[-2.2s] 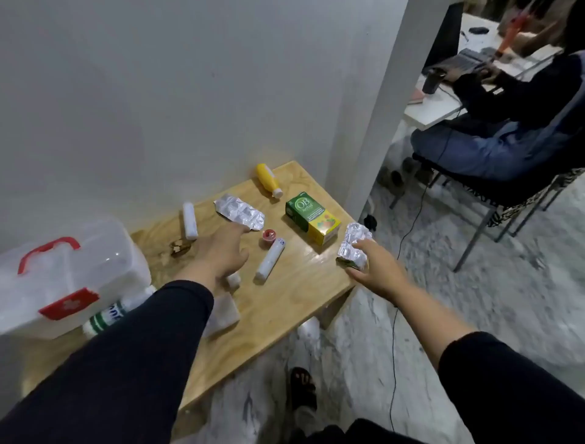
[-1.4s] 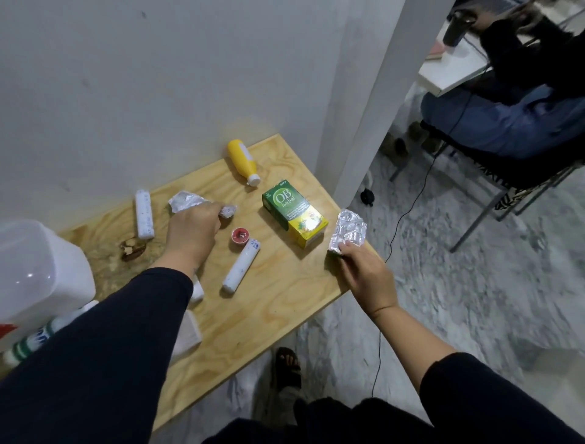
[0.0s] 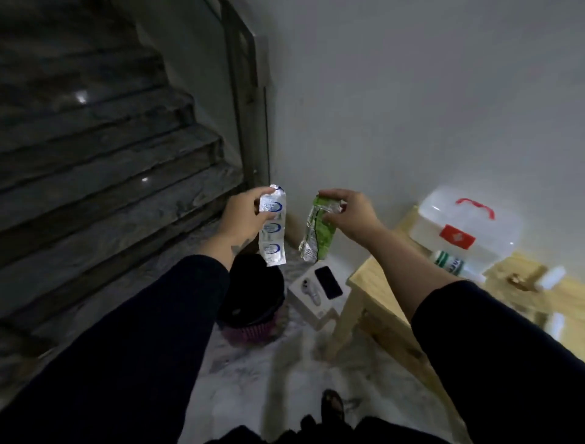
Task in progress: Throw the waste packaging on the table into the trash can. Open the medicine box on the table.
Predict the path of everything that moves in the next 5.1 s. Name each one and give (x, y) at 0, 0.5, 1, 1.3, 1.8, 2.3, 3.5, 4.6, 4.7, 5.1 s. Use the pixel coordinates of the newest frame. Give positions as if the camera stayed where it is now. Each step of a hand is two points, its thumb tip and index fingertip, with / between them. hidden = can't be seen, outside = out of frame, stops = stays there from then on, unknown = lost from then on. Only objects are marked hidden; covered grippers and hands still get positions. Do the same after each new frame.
silver and blue foil pack: (272, 226) (221, 248) (236, 287) (235, 295) (235, 295) hidden hidden hidden hidden hidden
green and silver foil pack: (319, 229) (263, 264) (267, 304) (253, 320) (253, 320) (253, 320) hidden hidden hidden hidden
translucent medicine box with red latch: (466, 231) (466, 231) (466, 231) (466, 231) (466, 231) (466, 231) (466, 231) (468, 219) stops
left hand: (272, 217)/(274, 193) (218, 244)/(216, 228) (233, 283)/(232, 272) (237, 293)/(236, 282) (245, 242)/(250, 233) (348, 209)/(359, 199) (437, 219)/(468, 196) (486, 159)/(505, 148) (484, 159)/(507, 139) (483, 159)/(509, 134)
right hand: (327, 217)/(320, 194) (253, 234)/(248, 221) (252, 270)/(250, 263) (254, 285)/(254, 276) (265, 241)/(267, 230) (377, 226)/(388, 209) (460, 243)/(469, 219) (492, 234)/(523, 228) stops

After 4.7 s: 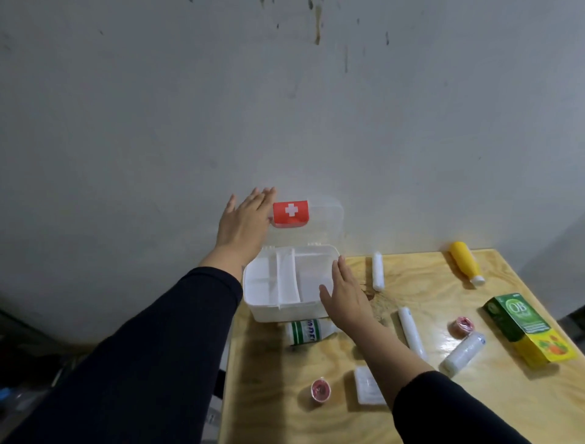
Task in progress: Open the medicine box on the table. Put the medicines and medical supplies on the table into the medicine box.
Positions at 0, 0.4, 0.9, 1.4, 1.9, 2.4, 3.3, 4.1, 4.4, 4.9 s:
green and yellow medicine carton: (529, 330) (529, 330) (529, 330) (529, 330) (531, 323) (487, 267) (313, 273) (306, 282) (308, 290) (308, 290)
left hand: (263, 213)/(269, 182) (262, 214)/(267, 177) (369, 278)/(384, 254) (470, 335)/(468, 317) (496, 332)/(485, 324) (443, 294)/(434, 279) (292, 306)/(271, 271) (303, 300)/(279, 271) (338, 341)/(318, 317) (371, 430)/(342, 388)
right hand: (320, 283)/(336, 257) (320, 282)/(338, 256) (408, 308)/(420, 285) (547, 376)/(553, 351) (547, 355)/(555, 342) (516, 283)/(513, 262) (319, 279)/(317, 259) (320, 275)/(308, 261) (362, 316)/(346, 296) (407, 412)/(394, 378)

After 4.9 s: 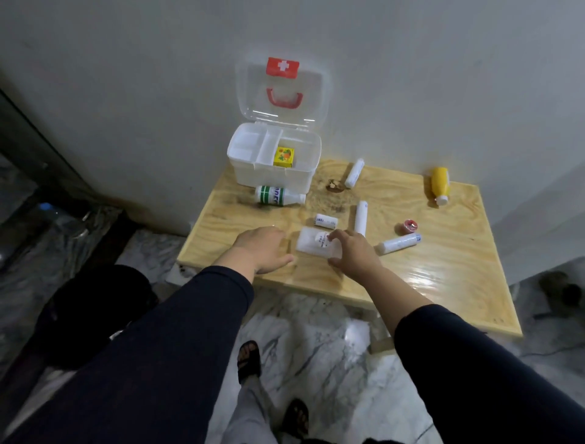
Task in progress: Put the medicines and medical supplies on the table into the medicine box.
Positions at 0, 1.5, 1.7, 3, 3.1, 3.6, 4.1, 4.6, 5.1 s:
clear flat plastic case: (318, 242) (288, 150) stops
white bottle with green label: (278, 196) (278, 196) (278, 196) (297, 188) (312, 185) (334, 116) (301, 149) stops
left hand: (294, 254)/(285, 231) (262, 162)/(254, 142) (262, 163)/(254, 143) (262, 162)/(256, 141) (262, 162)/(256, 141) (262, 162)/(254, 148) (261, 161)/(255, 142) (288, 132)/(281, 124) (385, 157)/(383, 151)
right hand: (329, 260)/(330, 239) (290, 156)/(291, 141) (287, 151)/(286, 143) (318, 184)/(318, 175) (329, 174)/(329, 165) (346, 89)/(347, 83) (305, 133)/(303, 124) (326, 136)/(325, 131) (452, 182)/(453, 177)

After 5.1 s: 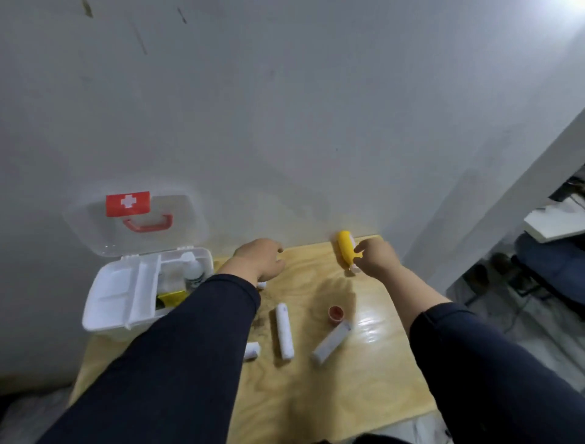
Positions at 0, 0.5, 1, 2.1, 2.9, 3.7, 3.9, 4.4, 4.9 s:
yellow bottle with white cap: (347, 250) (348, 246) (351, 250) (195, 288) stops
long white bandage roll: (284, 330) (284, 330) (284, 330) (284, 330) (284, 330) (357, 314) (368, 329) (364, 330) (352, 297)
white bandage roll with blue print: (332, 341) (332, 341) (332, 341) (332, 341) (332, 341) (332, 341) (332, 341) (343, 335) (338, 304)
left hand: (284, 257)/(281, 246) (310, 275)/(299, 268) (307, 270)/(300, 259) (180, 298)/(156, 268) (179, 299)/(157, 271) (247, 276)/(251, 251) (293, 310)/(300, 291) (304, 337)/(308, 322) (302, 317)/(306, 297)
right hand: (357, 259)/(356, 249) (362, 264)/(361, 254) (359, 233)/(351, 226) (192, 272)/(185, 260) (265, 296)/(269, 285) (356, 327)/(349, 314) (366, 341)/(363, 327) (335, 347)/(360, 330) (332, 308)/(355, 272)

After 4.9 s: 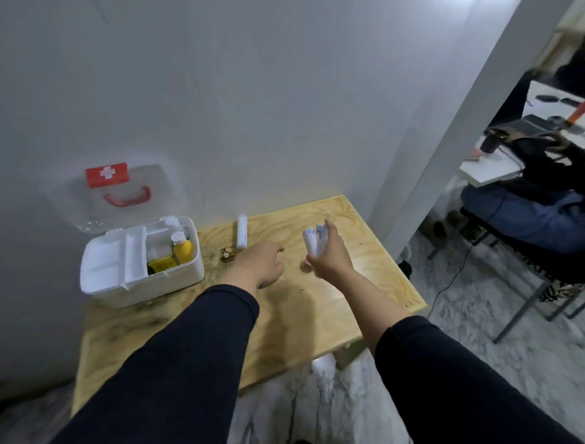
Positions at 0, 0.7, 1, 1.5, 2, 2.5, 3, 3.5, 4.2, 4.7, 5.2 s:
long white bandage roll: (322, 238) (159, 225) (135, 233) (144, 242) (152, 251) stops
white bandage roll with blue print: (310, 242) (149, 235) (123, 244) (143, 255) (160, 265) stops
plain white bandage roll: (242, 232) (242, 232) (242, 232) (242, 232) (242, 232) (242, 232) (242, 232) (239, 224) (188, 201) (131, 235) (132, 244)
short white bandage roll: (240, 299) (240, 299) hidden hidden hidden (236, 294) (251, 224) (231, 216) (196, 201) (152, 233) (104, 267)
left hand: (281, 257)/(283, 244) (135, 274)/(130, 251) (125, 274)/(113, 253) (136, 276)/(124, 268) (131, 276)/(120, 253) (133, 276)/(120, 254) (139, 268)/(125, 248) (137, 268)/(125, 252) (132, 265)/(114, 244) (118, 277)/(84, 249) (115, 279)/(85, 249)
right hand: (305, 246)/(321, 217) (156, 254)/(155, 205) (138, 259)/(122, 212) (138, 270)/(134, 233) (216, 287)/(200, 278) (227, 300)/(230, 287) (251, 224)/(251, 217) (240, 227)/(245, 217) (182, 209)/(191, 194) (121, 244)/(138, 228) (110, 265)/(98, 239)

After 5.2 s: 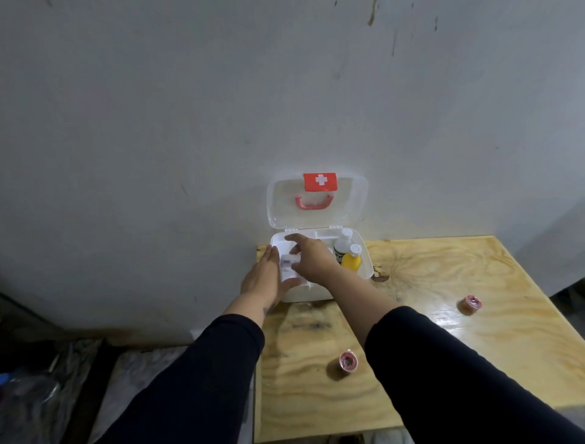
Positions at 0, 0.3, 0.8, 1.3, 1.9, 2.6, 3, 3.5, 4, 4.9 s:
plain white bandage roll: (310, 246) (311, 253) (313, 264) stops
small red tape roll: (348, 362) (348, 362) (348, 362) (381, 346) (483, 296) (462, 276) (398, 232) (295, 240) (290, 230) (293, 249)
small red tape roll: (472, 304) (472, 304) (472, 304) (472, 304) (469, 303) (451, 283) (389, 241) (294, 248) (281, 242) (281, 242)
left hand: (301, 276)/(273, 242) (298, 269)/(288, 245) (331, 335)/(328, 328) (355, 353)/(351, 333) (450, 323)/(434, 302) (436, 309)/(420, 295) (372, 274)/(355, 264) (297, 279)/(278, 258) (304, 280)/(286, 250) (307, 283)/(287, 253)
right hand: (299, 262)/(288, 236) (310, 257)/(302, 250) (343, 349)/(342, 331) (379, 347)/(374, 336) (484, 297)/(476, 289) (462, 279)/(449, 273) (395, 238)/(385, 231) (295, 243)/(289, 236) (283, 237)/(281, 223) (291, 254)/(287, 236)

